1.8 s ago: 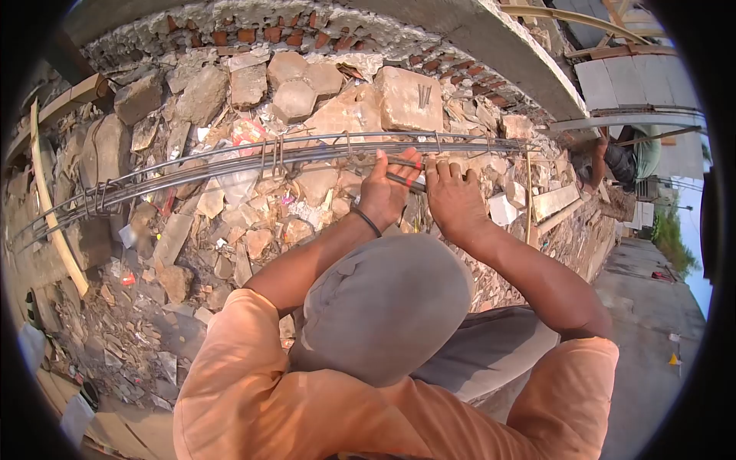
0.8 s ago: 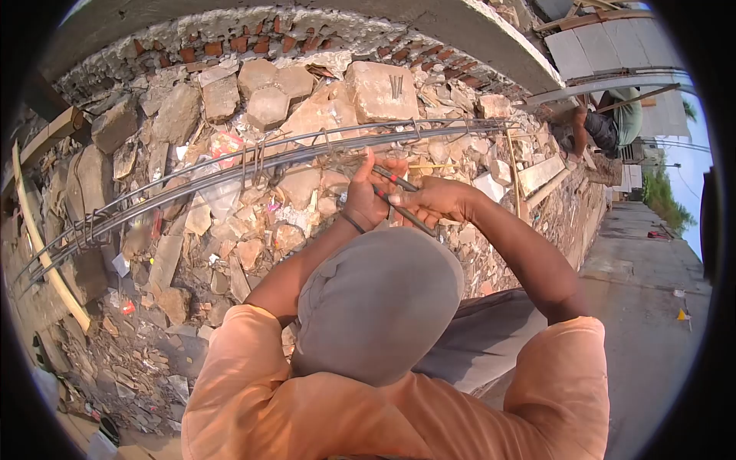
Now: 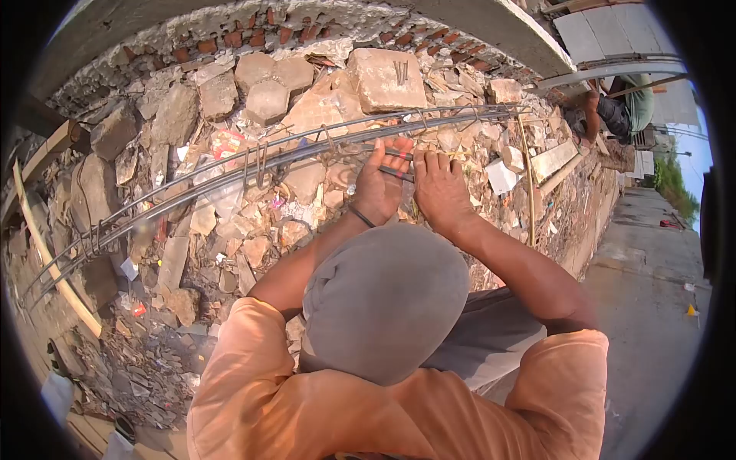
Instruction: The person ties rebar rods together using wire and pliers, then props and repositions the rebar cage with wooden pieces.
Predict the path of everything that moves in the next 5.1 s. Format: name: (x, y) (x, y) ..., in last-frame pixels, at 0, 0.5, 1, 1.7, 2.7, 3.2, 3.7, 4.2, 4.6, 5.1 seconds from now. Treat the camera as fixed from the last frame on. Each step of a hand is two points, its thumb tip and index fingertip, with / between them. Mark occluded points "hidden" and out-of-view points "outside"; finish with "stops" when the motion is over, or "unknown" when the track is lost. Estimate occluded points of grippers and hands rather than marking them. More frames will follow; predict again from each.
black pliers with red bands: (391, 164) (389, 177) (389, 177) (387, 174) (417, 171) (416, 146) (415, 185) stops
thin tie wire: hidden hidden hidden hidden (386, 155) (359, 119) (325, 53) (351, 3) outside (318, 43)
left hand: (375, 141)/(393, 142) (375, 153)/(401, 154) (380, 155)/(398, 162) (379, 159)/(403, 165) (403, 154)/(399, 176) (351, 100)/(353, 118) (319, 41)/(322, 50) (354, 6)/(335, 1) outside/(302, 10) (314, 65)/(312, 76)
right hand: (425, 185)/(423, 156) (405, 194)/(407, 169) (406, 211)/(414, 186) (406, 205)/(418, 184) (463, 195)/(457, 159) (462, 171)/(445, 122) (429, 176)/(419, 151) outside (353, 8)/(339, 28) (343, 32)/(340, 32)

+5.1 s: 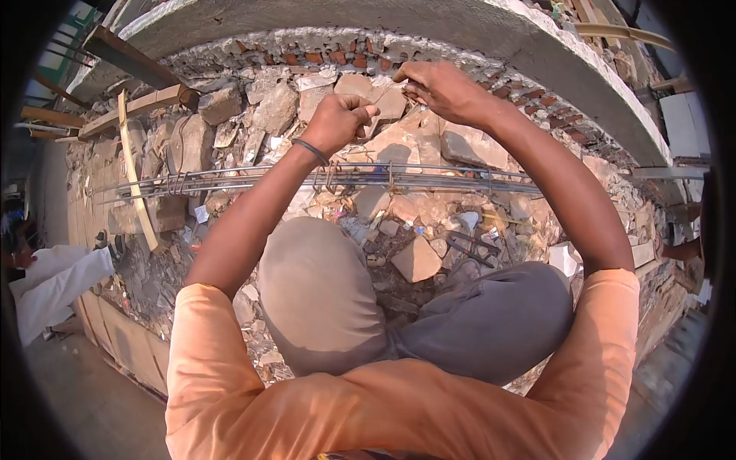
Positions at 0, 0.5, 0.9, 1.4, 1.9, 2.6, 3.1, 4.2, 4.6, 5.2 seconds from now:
thin tie wire: (385, 92) (404, 153) (397, 155) (395, 155) (389, 152) (389, 151) (390, 158) (383, 164) (371, 161) (378, 164)
long steel rebar cage: (368, 177) (368, 177) (368, 177) (368, 177) (368, 177) (368, 177) (368, 177) (383, 176) stops
left hand: (378, 112)/(377, 121) (387, 166)/(389, 157) (389, 173)/(387, 156) (391, 161)/(388, 161) (387, 151)/(380, 147) (381, 175)/(390, 148) (370, 180)/(379, 174) (381, 160)/(381, 160) (375, 168)/(378, 164) (375, 182)/(380, 166)
right hand: (407, 86)/(408, 84) (419, 150)/(413, 156) (407, 162)/(398, 166) (395, 158)/(399, 158) (394, 156)/(399, 156) (394, 154)/(400, 157) (394, 155)/(397, 158) (398, 160)/(401, 159) (398, 150)/(389, 151) (388, 157)/(393, 162)

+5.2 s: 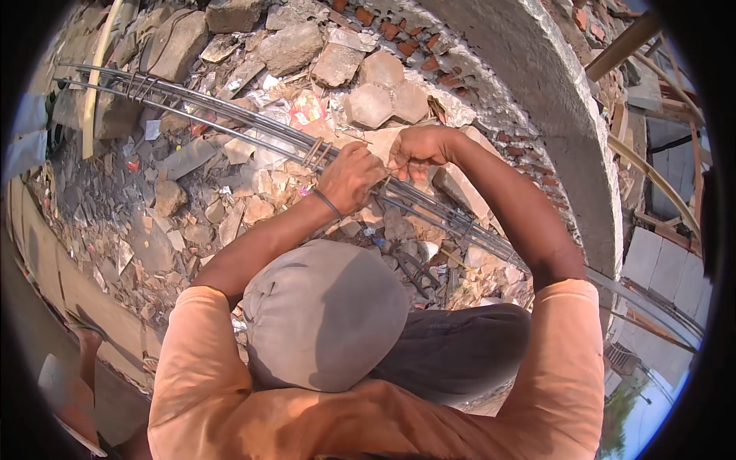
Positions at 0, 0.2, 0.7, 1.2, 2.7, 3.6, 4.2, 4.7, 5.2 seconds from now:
black pliers with red bands: (415, 273) (415, 273) (415, 273) (408, 264) (456, 160) (447, 170) (438, 138) (451, 171) (439, 144)
left hand: (370, 185)/(384, 172) (369, 181)/(387, 169) (376, 177)/(392, 173) (375, 171)/(392, 158) (375, 178)/(392, 167) (369, 170)/(373, 166) stops
right hand: (393, 164)/(394, 171) (400, 167)/(401, 170) (444, 230)/(450, 222) (411, 284)/(424, 270) (462, 160)/(447, 133) (452, 178)/(462, 172) (450, 149)/(434, 118) (444, 198)/(461, 184) (458, 148)/(435, 121)

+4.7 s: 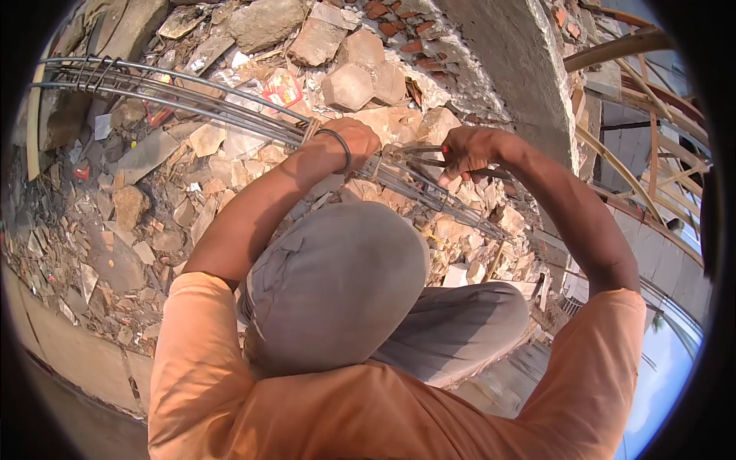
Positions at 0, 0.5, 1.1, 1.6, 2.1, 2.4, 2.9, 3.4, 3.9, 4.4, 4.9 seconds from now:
black pliers with red bands: (439, 158) (426, 130) (456, 134) (455, 126) (471, 124) (460, 113) (469, 124) (475, 133) (481, 165) (447, 186) (479, 141)
thin tie wire: (381, 155) (379, 154) hidden hidden (405, 150) (404, 154) (402, 161) (399, 168) (405, 173) (380, 164) (406, 170)
left hand: (360, 152)/(358, 151) (357, 154)/(358, 154) (433, 152)/(427, 133) (435, 133)/(430, 124) (443, 133)/(433, 123) (434, 121)/(429, 102) (438, 138)/(432, 105) (447, 136)/(436, 132) (432, 159)/(440, 119) (435, 160)/(444, 141) (449, 136)/(444, 135)
right hand: (442, 187)/(452, 171) (453, 139)/(433, 112) (437, 96)/(450, 66) (472, 74)/(471, 78) (492, 80)/(467, 63) (463, 69)/(456, 75) (482, 76)/(468, 78) (490, 89)/(475, 88) (510, 136)/(499, 130) (474, 188)/(470, 185) (501, 95)/(484, 89)

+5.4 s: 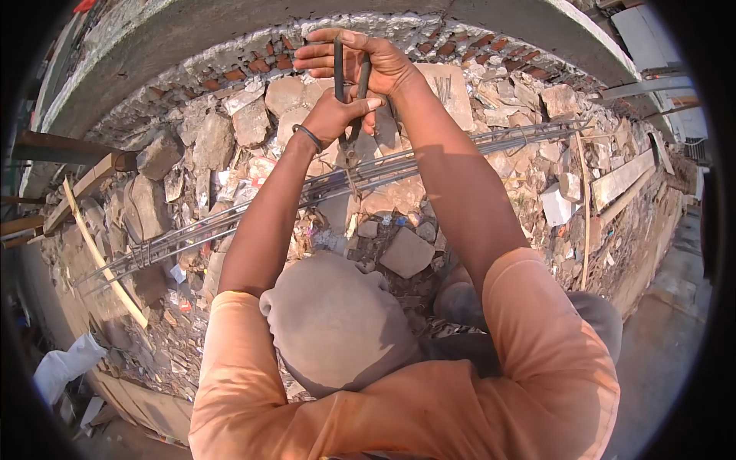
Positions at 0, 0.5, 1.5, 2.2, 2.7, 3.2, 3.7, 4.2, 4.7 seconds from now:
black pliers with red bands: (351, 94) (337, 102) (345, 102) (371, 92) (359, 87) (345, 97) (378, 109) (529, 81) (493, 200)
thin tie wire: (348, 168) (349, 172) (341, 174) (344, 167) (345, 167) (345, 169) (413, 143) (485, 120) (451, 194)
left hand: (376, 105)/(374, 111) (361, 104)/(366, 99) (365, 119)/(372, 113) (382, 111)/(365, 101) (379, 100)/(369, 99) (367, 96)/(367, 96) (380, 121)/(370, 89) (480, 113)/(476, 111) (444, 195)/(435, 188)
right hand: (342, 33)/(320, 45) (317, 44)/(303, 46) (328, 47)/(306, 54) (369, 37)/(357, 45) (329, 45)/(342, 46) (328, 59)/(334, 54) (374, 49)/(379, 59) outside (556, 203)/(547, 195)

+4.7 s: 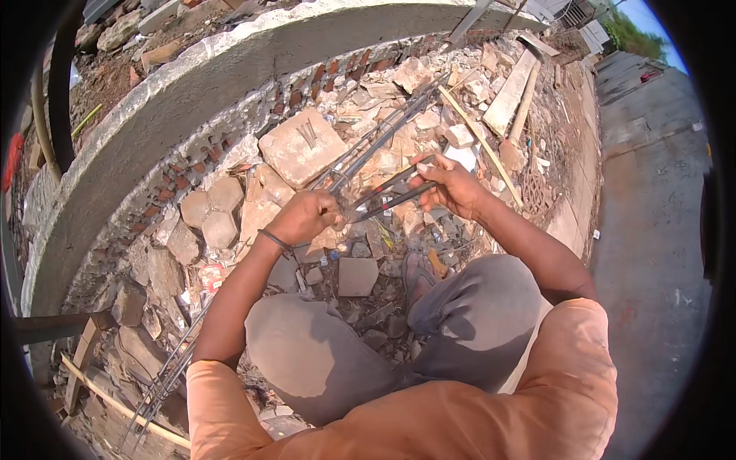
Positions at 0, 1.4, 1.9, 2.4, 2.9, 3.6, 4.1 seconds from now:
black pliers with red bands: (388, 194) (412, 203) (412, 203) (412, 203) (412, 203) hidden hidden
thin tie wire: (343, 215) (348, 168) (295, 157) (274, 197) hidden hidden hidden
long steel rebar cage: (301, 219) (301, 219) (301, 219) (301, 219) (248, 269) (284, 227) (288, 219)
left hand: (337, 219)/(328, 218) (346, 179)/(340, 179) (258, 214)/(237, 188) (243, 303)/(218, 278) (223, 324)/(203, 307) (251, 306)/(227, 275) (241, 308)/(223, 286)
right hand: (422, 167)/(416, 165) (358, 164)/(351, 157) (308, 153)/(309, 159) (283, 200)/(296, 195) (267, 251)/(280, 243) (299, 275)/(304, 269) (282, 280)/(287, 274)

